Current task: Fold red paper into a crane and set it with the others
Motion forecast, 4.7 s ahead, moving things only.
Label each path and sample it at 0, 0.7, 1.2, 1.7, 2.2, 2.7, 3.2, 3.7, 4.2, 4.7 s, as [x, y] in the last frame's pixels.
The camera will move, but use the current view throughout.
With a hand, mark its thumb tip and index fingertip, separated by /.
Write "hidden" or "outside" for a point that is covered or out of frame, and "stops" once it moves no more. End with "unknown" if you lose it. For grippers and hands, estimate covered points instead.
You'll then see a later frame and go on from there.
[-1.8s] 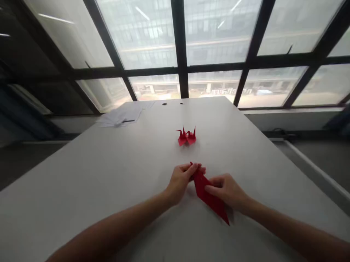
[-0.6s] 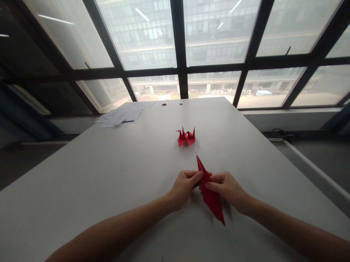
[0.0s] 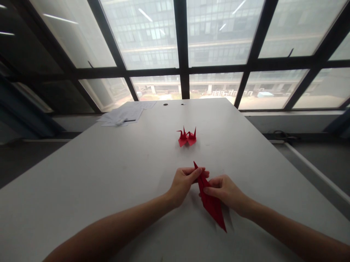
red origami paper crane: [210, 198] [211, 196] [199, 174] [211, 168] [210, 168] [211, 169] [210, 168] [202, 162] stops
left hand: [202, 167]/[206, 171] [208, 175]/[210, 181] [192, 159]/[195, 162] [206, 173]/[206, 169] [209, 177]/[207, 175] [209, 179]/[203, 174] [206, 178]/[203, 169] [197, 165]/[199, 159] [197, 166]/[199, 160] [199, 168]/[199, 163]
right hand: [203, 190]/[202, 195] [204, 188]/[206, 194] [205, 185]/[203, 188] [220, 159]/[218, 159] [209, 173]/[208, 176] [211, 170]/[208, 170] [210, 172]/[207, 173] [201, 163]/[198, 160] [201, 163]/[198, 161] [202, 163]/[199, 163]

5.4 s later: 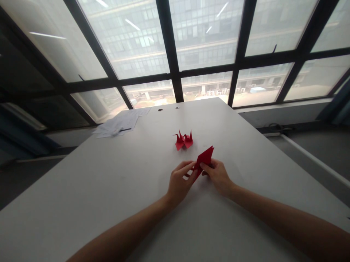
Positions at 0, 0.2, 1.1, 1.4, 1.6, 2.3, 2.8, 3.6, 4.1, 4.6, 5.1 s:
red origami paper crane: [203, 161] [203, 161] [203, 161] [205, 160] [204, 160] [199, 168] [200, 170] [199, 171] [202, 174] [191, 160] [187, 160]
left hand: [198, 171]/[200, 163] [197, 171]/[200, 164] [194, 170]/[198, 168] [194, 174]/[199, 165] [192, 171]/[198, 166] [195, 172]/[196, 171] [196, 171]/[193, 163] [195, 171]/[193, 161] [201, 174]/[201, 175] [192, 164]/[192, 166] [194, 166]/[192, 161]
right hand: [200, 163]/[198, 162] [200, 163]/[198, 162] [200, 164]/[200, 165] [203, 161]/[202, 161] [203, 160]/[201, 162] [199, 171]/[196, 172] [197, 176]/[195, 176] [198, 169]/[197, 169] [199, 164]/[200, 168] [197, 166]/[197, 161] [197, 170]/[199, 167]

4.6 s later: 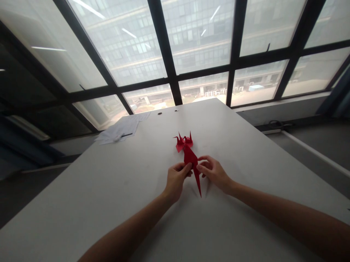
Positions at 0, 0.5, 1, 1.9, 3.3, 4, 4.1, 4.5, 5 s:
red origami paper crane: [191, 160] [187, 160] [188, 162] [191, 165] [196, 168] [199, 171] [199, 171] [198, 171] [196, 168]
left hand: [192, 164]/[193, 166] [194, 166]/[192, 162] [194, 168]/[193, 164] [198, 174]/[199, 173] [202, 176]/[203, 178] [203, 179]/[202, 183] [203, 178]/[201, 183] [202, 178]/[200, 183] [201, 174]/[199, 180]
right hand: [197, 166]/[197, 161] [197, 170]/[199, 167] [197, 173]/[197, 172] [204, 166]/[200, 170] [199, 168]/[199, 171] [203, 161]/[203, 160] [203, 160]/[203, 158] [203, 163]/[203, 156] [203, 160]/[200, 160]

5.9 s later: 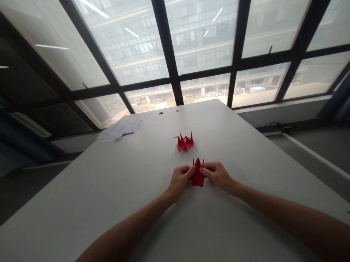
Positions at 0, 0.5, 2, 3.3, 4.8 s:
red origami paper crane: [198, 174] [200, 166] [199, 169] [200, 169] [198, 162]
left hand: [196, 167]/[197, 174] [203, 179]/[200, 172] [192, 168]/[189, 167] [190, 163]/[191, 159] [195, 167]/[201, 167]
right hand: [199, 169]/[202, 177] [202, 162]/[201, 168] [198, 176]/[197, 177] [199, 175]/[197, 174] [202, 166]/[204, 165]

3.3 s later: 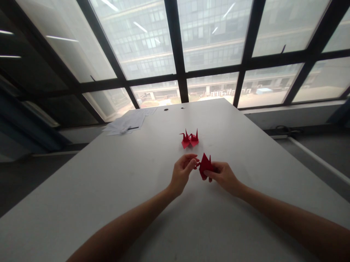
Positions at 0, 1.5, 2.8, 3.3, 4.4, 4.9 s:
left hand: [196, 160]/[196, 157] [201, 164]/[206, 165] [204, 170]/[204, 164] [205, 170]/[204, 167] [202, 166]/[203, 169] [199, 162]/[202, 160]
right hand: [204, 172]/[202, 172] [208, 165]/[209, 163] [206, 168]/[204, 161] [206, 167]/[206, 168] [206, 167]/[208, 169] [210, 159]/[211, 163]

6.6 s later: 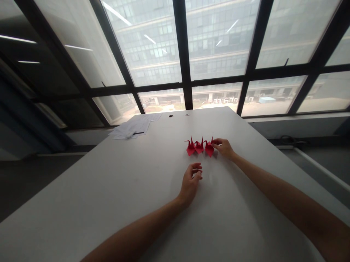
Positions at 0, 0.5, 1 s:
left hand: [200, 172]/[201, 166] [199, 173]/[203, 165] [214, 192]/[211, 173]
right hand: [211, 144]/[211, 144] [231, 151]/[228, 147] [217, 187]/[213, 172]

